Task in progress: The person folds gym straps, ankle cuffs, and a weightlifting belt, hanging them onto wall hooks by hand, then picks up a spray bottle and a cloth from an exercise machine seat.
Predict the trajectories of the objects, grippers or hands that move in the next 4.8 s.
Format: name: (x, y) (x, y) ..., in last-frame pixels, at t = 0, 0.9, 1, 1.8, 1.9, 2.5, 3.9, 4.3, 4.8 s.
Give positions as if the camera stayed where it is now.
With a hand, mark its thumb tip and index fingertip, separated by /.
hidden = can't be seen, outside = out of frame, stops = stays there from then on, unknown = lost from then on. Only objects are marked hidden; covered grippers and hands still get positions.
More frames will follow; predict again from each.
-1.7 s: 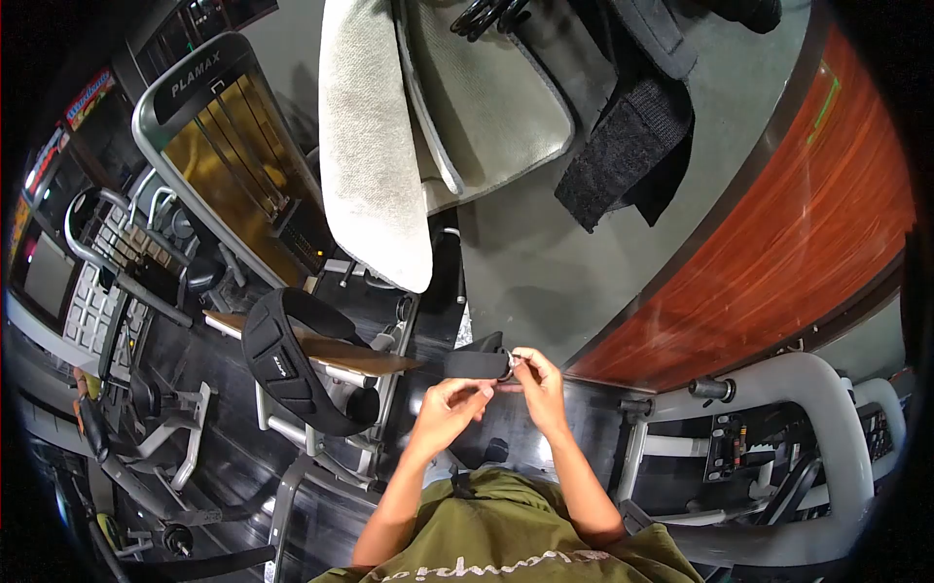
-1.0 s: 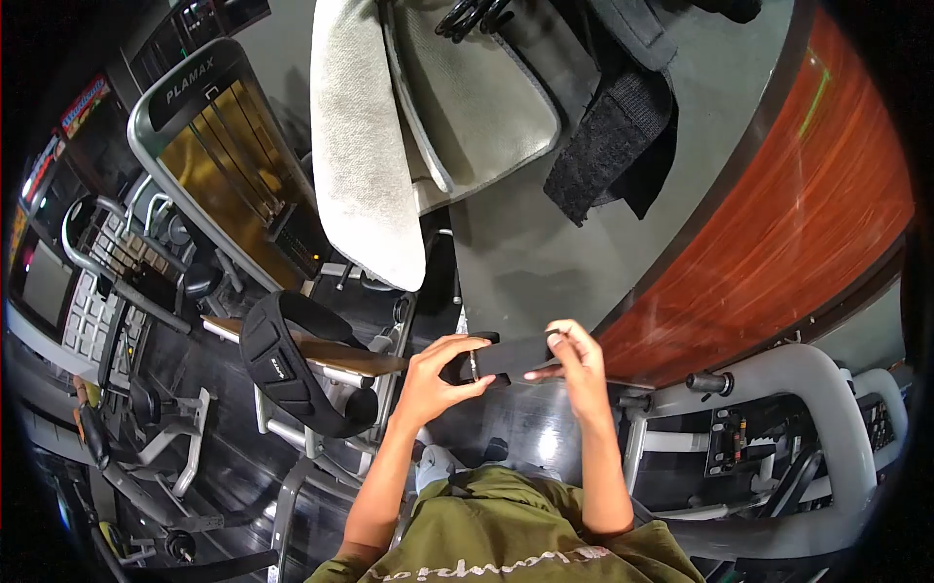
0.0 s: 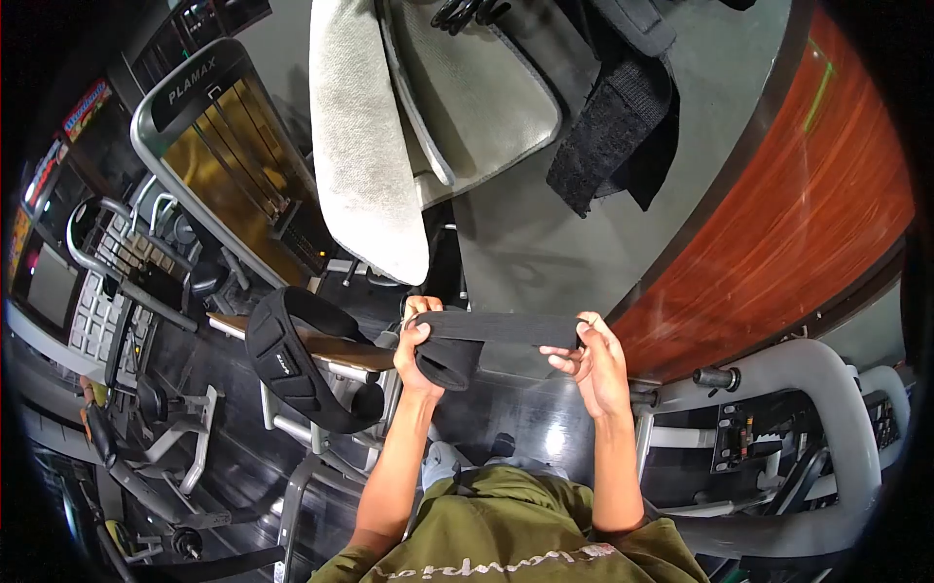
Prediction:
black ankle cuff with metal ring: (455, 347) (471, 330) (470, 330) (514, 325) (518, 327) (538, 343) (804, 190) (820, 39) (795, 46)
left hand: (425, 324)/(425, 312) (419, 304)/(442, 300) (416, 304)/(440, 301) (465, 319)/(500, 309) (469, 322)/(492, 313) (521, 357)/(505, 325) unknown
right hand: (581, 319)/(572, 318) (521, 382)/(522, 354) (518, 386)/(519, 345) (521, 364)/(550, 328) (523, 362)/(553, 329) (522, 363)/(565, 326) (856, 125)/(848, 115) unknown

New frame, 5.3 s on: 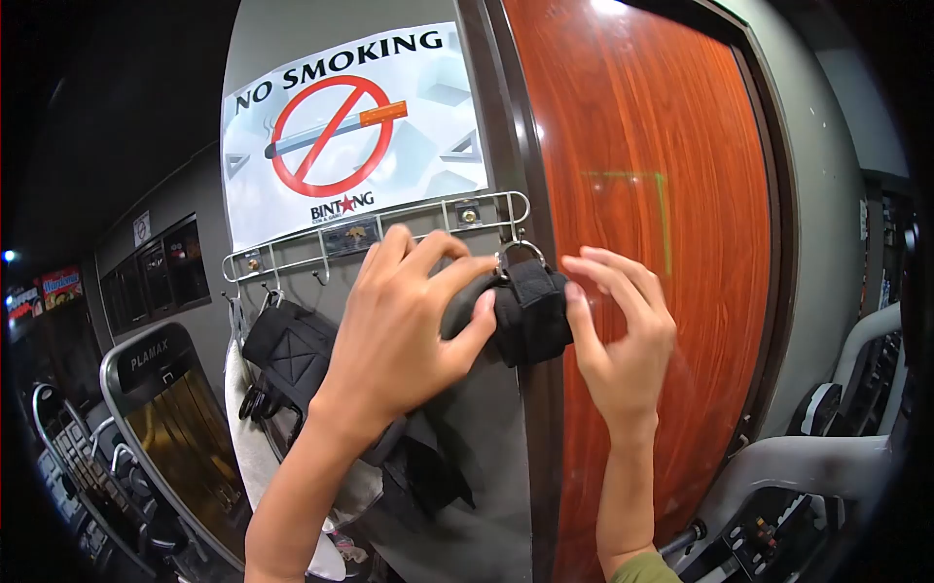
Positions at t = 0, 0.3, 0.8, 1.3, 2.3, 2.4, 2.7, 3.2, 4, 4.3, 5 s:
left hand: (479, 297)/(482, 260) (354, 444)/(355, 426) (236, 576)/(239, 578) outside outside outside outside outside outside outside outside
right hand: (574, 287)/(572, 261) (420, 507)/(398, 488) outside outside outside outside outside outside outside outside outside

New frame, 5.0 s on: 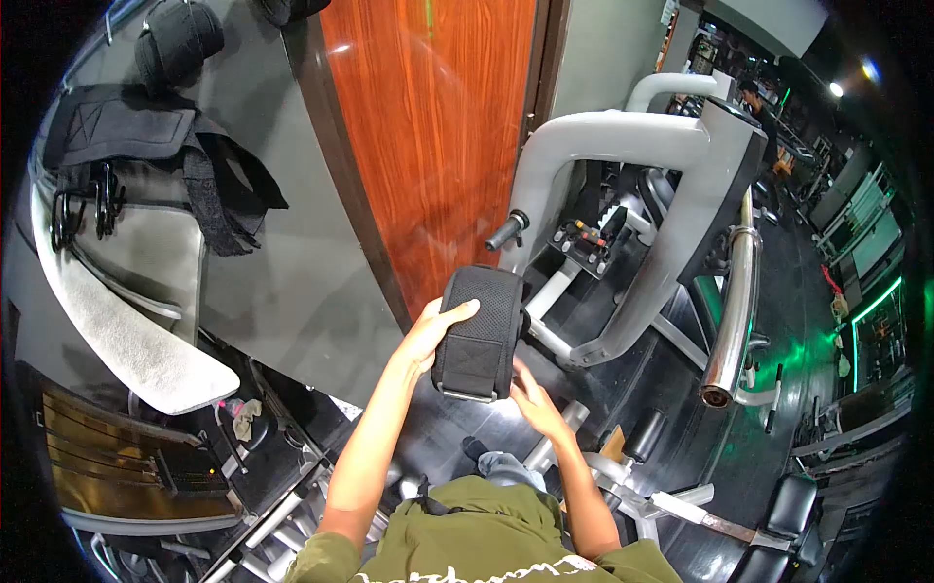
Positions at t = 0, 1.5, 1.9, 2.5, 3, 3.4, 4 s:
black padded weightlifting belt: (479, 332) (478, 363) (473, 370) (477, 366) (468, 378) (477, 389) (478, 345)
left hand: (476, 299)/(482, 296) (422, 314)/(433, 318) (424, 326)/(434, 331) (427, 327)/(437, 327) (437, 348)/(445, 355) (460, 404)/(457, 392) (420, 337)/(423, 340)
right hand: (510, 384)/(508, 356) (576, 380)/(569, 340) (551, 352)/(554, 350) (517, 369)/(510, 359) (493, 363)/(486, 358) (467, 356)/(461, 340) (527, 324)/(515, 315)

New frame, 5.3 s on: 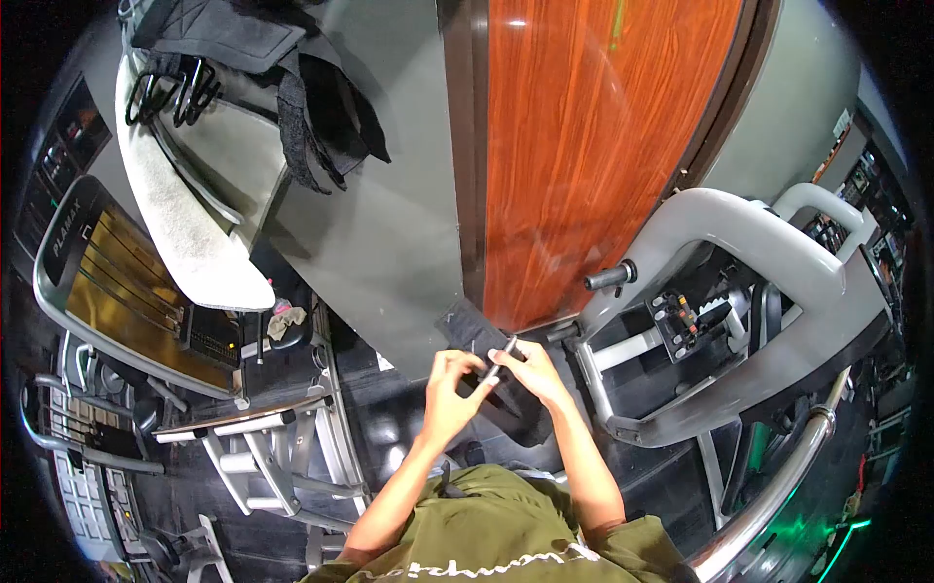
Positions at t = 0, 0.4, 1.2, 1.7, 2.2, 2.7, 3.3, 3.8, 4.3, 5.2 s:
black padded weightlifting belt: (501, 382) (477, 375) (439, 366) (434, 371) (418, 364) (407, 401) (444, 404) (454, 402) (474, 371) (459, 362)
left hand: (489, 372)/(469, 359) (453, 338)/(452, 333) (337, 319)/(334, 306) (408, 339)/(418, 330) (387, 325)/(393, 316) (382, 349)/(369, 313) (435, 382)/(428, 355) (438, 403)/(457, 381) (444, 419)/(462, 386) (398, 391)/(429, 374)
right hand: (492, 351)/(498, 359) (468, 347)/(474, 347) (487, 363)/(490, 352) (458, 359)/(459, 341) (452, 360)/(467, 325) (417, 390)/(431, 360) (422, 367)/(424, 352) (483, 338)/(477, 337) (530, 315)/(518, 314) (519, 310)/(507, 307)

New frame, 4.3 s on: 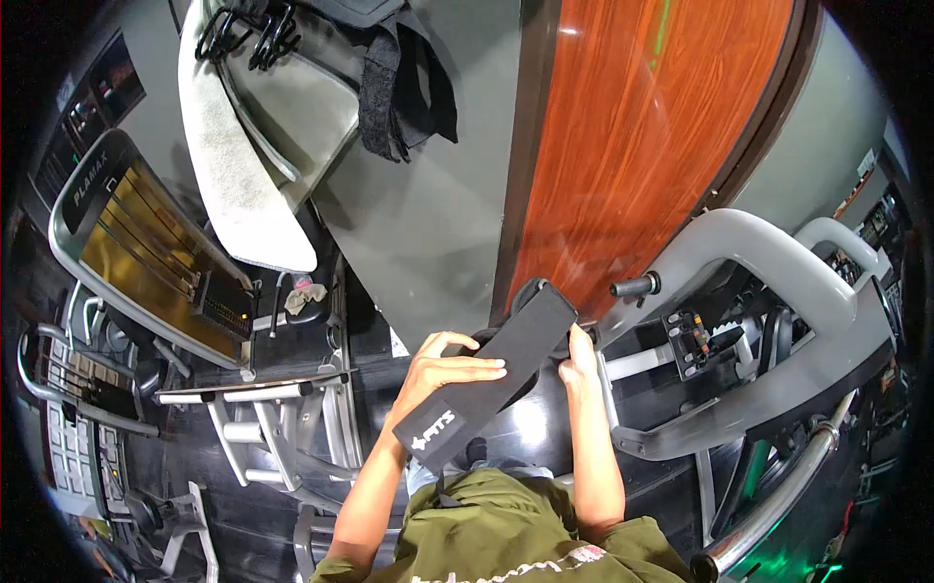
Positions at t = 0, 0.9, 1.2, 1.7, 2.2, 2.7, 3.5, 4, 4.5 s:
black padded weightlifting belt: (508, 357) (493, 346) (491, 344) (491, 338) (496, 358) (485, 366) (537, 366) (501, 282) (526, 171)
left hand: (480, 399)/(502, 368) (432, 369)/(467, 354) (417, 366)/(467, 353) (467, 368)/(461, 322) (481, 388)/(479, 331) (505, 323)/(474, 304) (532, 400)/(542, 302) (475, 330)/(455, 218) (408, 74)/outside
right hand: (563, 311)/(551, 309) (556, 303)/(543, 300) (555, 303)/(546, 301) (553, 301)/(542, 298) (571, 295)/(559, 294) (515, 388)/(520, 351) (530, 318)/(536, 313) (547, 310)/(578, 249) (704, 137)/(695, 46)

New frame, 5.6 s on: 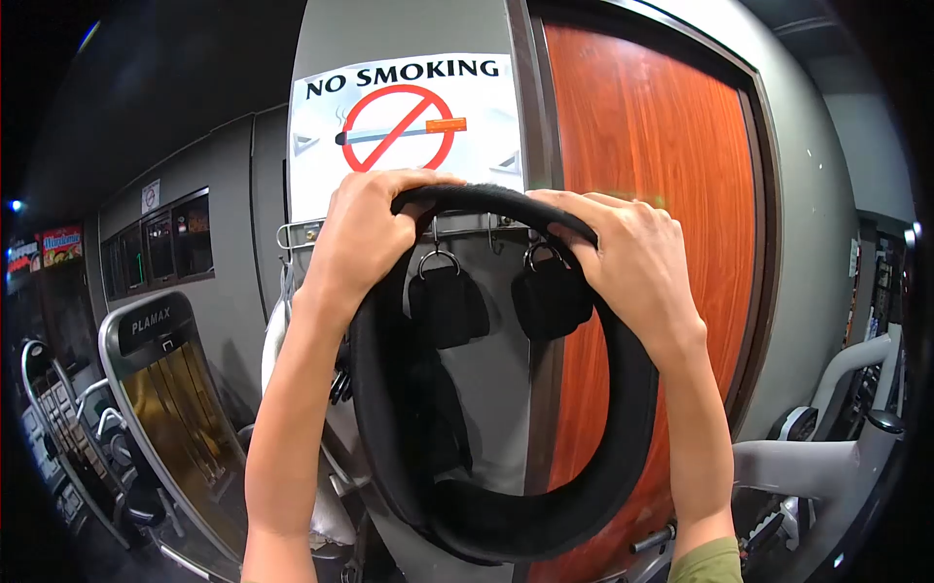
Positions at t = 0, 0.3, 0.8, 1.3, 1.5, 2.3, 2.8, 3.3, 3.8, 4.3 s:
black padded weightlifting belt: (504, 372) (501, 374) (500, 375) (509, 375) (518, 392) stops
left hand: (397, 215)/(449, 178) (401, 234)/(448, 199) (422, 249)/(454, 217) (419, 286)/(417, 208) (401, 363)/(398, 297) outside unknown
right hand: (567, 228)/(547, 195) (566, 243)/(545, 211) (573, 279)/(549, 230) (583, 342)/(591, 273) (523, 432)/(528, 368) outside unknown

